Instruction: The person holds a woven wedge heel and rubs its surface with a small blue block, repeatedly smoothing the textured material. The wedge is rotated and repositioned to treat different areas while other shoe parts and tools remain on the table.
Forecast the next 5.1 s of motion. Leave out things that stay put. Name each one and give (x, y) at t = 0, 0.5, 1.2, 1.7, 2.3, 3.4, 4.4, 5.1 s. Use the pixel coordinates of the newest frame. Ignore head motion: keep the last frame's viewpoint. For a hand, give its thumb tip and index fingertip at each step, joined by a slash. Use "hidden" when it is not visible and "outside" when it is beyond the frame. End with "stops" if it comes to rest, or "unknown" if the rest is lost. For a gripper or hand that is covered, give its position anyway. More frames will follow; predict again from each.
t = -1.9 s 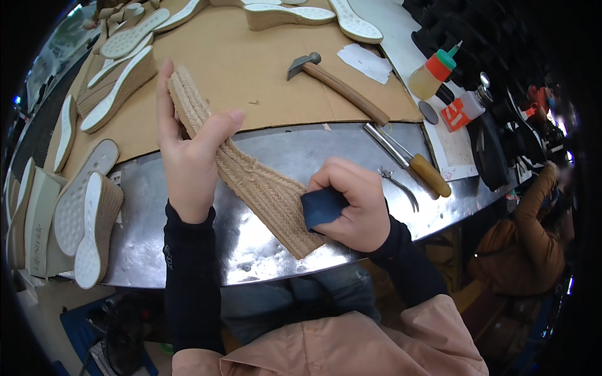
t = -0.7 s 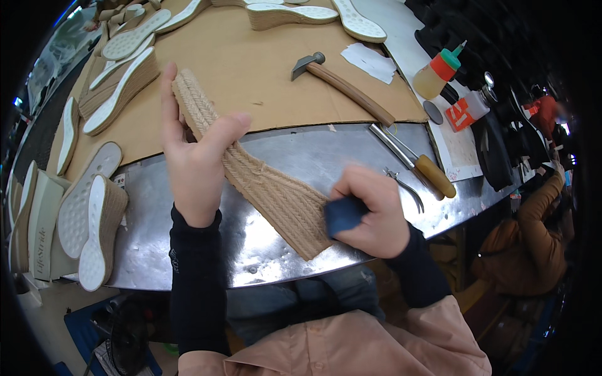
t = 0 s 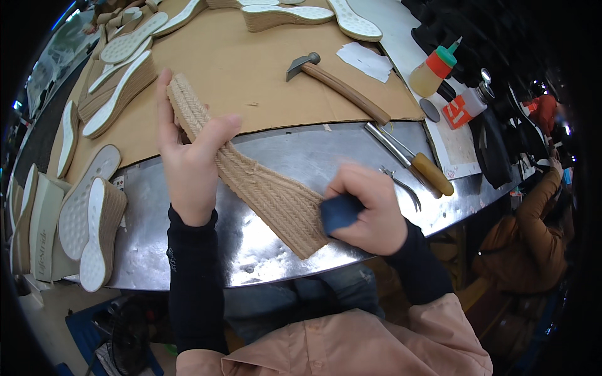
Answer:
blue cloth: (340, 212) (350, 217) (350, 215) (352, 211) (330, 203) (329, 174) (386, 172) (351, 216)
right hand: (331, 210)/(339, 203) (331, 212)/(338, 203) (336, 211)/(342, 201) (347, 208)/(342, 195) (330, 207)/(327, 193) (328, 181)/(326, 171) (383, 138)/(373, 132) (342, 199)/(341, 182)

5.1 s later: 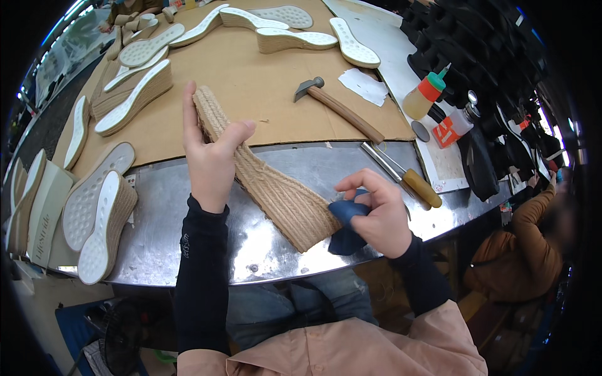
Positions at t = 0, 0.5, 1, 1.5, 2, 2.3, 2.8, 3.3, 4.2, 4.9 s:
blue cloth: (348, 221) (335, 211) (348, 188) (431, 178) (475, 136) (477, 137) (476, 137) (411, 169) (317, 200) (329, 204)
right hand: (340, 207)/(340, 191) (338, 211)/(324, 196) (341, 187)/(333, 172) (438, 155)/(435, 147) (475, 105)/(476, 108) (476, 104)/(474, 109) (474, 106)/(473, 109) (412, 151)/(411, 136) (315, 203)/(319, 191) (316, 206)/(320, 192)

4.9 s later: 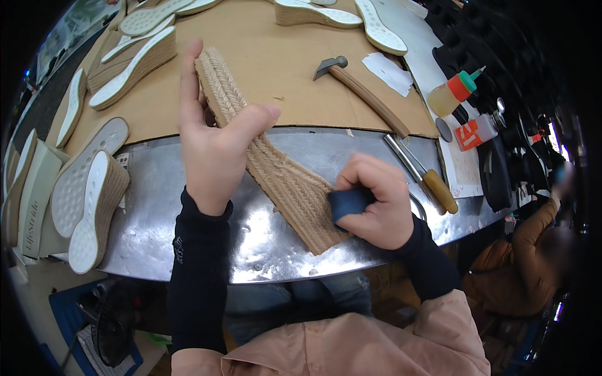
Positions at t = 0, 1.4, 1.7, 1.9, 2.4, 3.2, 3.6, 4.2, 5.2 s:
blue cloth: (349, 203) (332, 191) (335, 191) (353, 198) (349, 196) (353, 196) (345, 192) (356, 197) (351, 196)
right hand: (334, 203)/(342, 189) (334, 196)/(343, 184) (340, 200)/(350, 185) (339, 201)/(347, 187) (338, 199)/(347, 185) (340, 203)/(349, 183) (341, 199)/(350, 185) (348, 202)/(356, 187) (336, 192)/(339, 174)

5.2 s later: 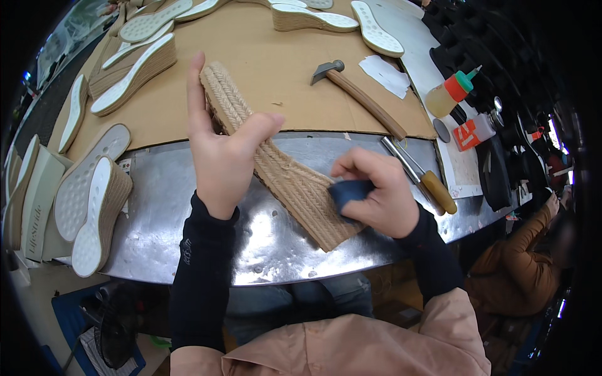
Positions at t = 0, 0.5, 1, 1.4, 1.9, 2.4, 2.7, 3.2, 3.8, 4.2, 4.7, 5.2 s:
woven jute wedge sole: (280, 175) (278, 170) (276, 170) (279, 169) (279, 171) (278, 169) (279, 171) (277, 170) (279, 169) (281, 170) (274, 166) (264, 168)
blue cloth: (349, 195) (347, 190) (336, 189) (353, 193) (352, 193) (344, 192) (353, 193) (342, 189) (357, 193) (358, 194) (437, 210) (493, 172)
left hand: (270, 116)/(207, 59) (268, 110)/(211, 58) (266, 110)/(213, 59) (267, 109)/(212, 58) (267, 110)/(214, 59) (267, 110)/(215, 59) (268, 111)/(217, 58) (268, 109)/(218, 58) (267, 111)/(219, 60) (266, 110)/(219, 60) (258, 106)/(212, 62) (244, 111)/(207, 66)
right hand: (334, 191)/(337, 174) (338, 195)/(332, 174) (340, 194)/(326, 172) (340, 198)/(320, 174) (338, 197)/(326, 175) (337, 196)/(346, 185) (340, 198)/(348, 185) (340, 199)/(348, 186) (341, 196)/(351, 184) (340, 197)/(352, 183) (439, 186)/(438, 181) (508, 133)/(508, 126)

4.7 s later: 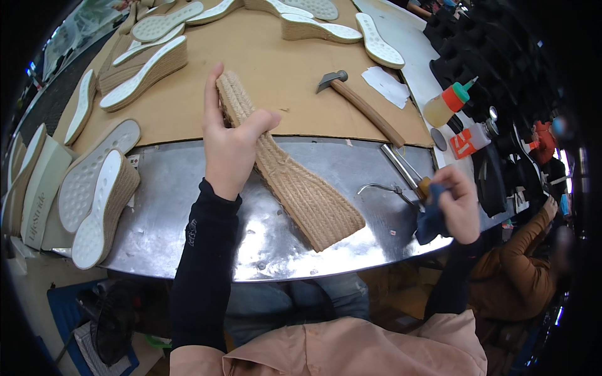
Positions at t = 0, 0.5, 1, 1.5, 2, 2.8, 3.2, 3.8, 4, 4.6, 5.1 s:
blue cloth: (433, 216) (488, 181) (486, 165) (437, 169) (349, 195) (351, 193) (341, 190) (337, 186) (345, 188) (338, 185) (353, 191)
left hand: (269, 114)/(226, 69) (254, 117)/(220, 72) (256, 120)/(221, 77) (266, 116)/(223, 71) stops
right hand: (435, 194)/(434, 189) (503, 143)/(503, 136) (487, 125)/(488, 126) (446, 159)/(446, 135) (339, 196)/(329, 176) (336, 195)/(333, 182) (339, 197)/(346, 183) stops

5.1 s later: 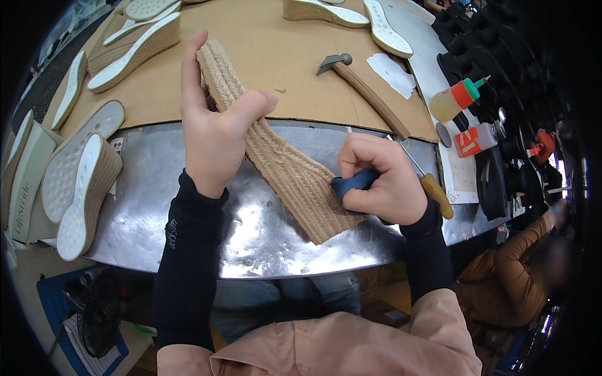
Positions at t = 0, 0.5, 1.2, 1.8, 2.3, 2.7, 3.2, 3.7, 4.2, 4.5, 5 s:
blue cloth: (353, 184) (347, 181) (350, 182) (355, 186) (349, 184) (350, 185) (366, 197) (362, 194) (370, 191) (359, 165) (366, 168)
right hand: (335, 186)/(347, 175) (338, 185)/(352, 172) (339, 186)/(353, 174) (340, 190)/(353, 175) (345, 192)/(360, 179) (347, 189)/(361, 179) (352, 198)/(366, 185) (351, 193)/(363, 184) (361, 192)/(367, 180) (359, 162)/(354, 142) (352, 164)/(352, 146)

